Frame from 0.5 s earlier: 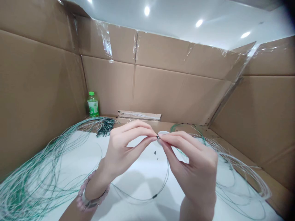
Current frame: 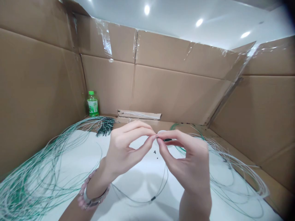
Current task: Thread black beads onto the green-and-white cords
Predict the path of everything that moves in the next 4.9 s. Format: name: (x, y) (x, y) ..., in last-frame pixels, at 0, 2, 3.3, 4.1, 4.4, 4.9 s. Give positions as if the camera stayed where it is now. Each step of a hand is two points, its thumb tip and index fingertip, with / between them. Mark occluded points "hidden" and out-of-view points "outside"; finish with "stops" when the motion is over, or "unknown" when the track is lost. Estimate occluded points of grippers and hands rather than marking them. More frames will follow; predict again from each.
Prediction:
green-and-white cords with black beads: (153, 198) (164, 186) (158, 200) (155, 200) (154, 193) (155, 193)
left hand: (152, 136)/(155, 139) (158, 127)/(155, 129) (159, 135)/(158, 137) (159, 132)/(161, 135) (157, 133)/(158, 135) (157, 136)/(160, 137)
right hand: (160, 141)/(158, 141) (171, 130)/(170, 133) (162, 141)/(164, 145) (161, 137)/(162, 139) (163, 140)/(163, 143) (166, 140)/(166, 145)

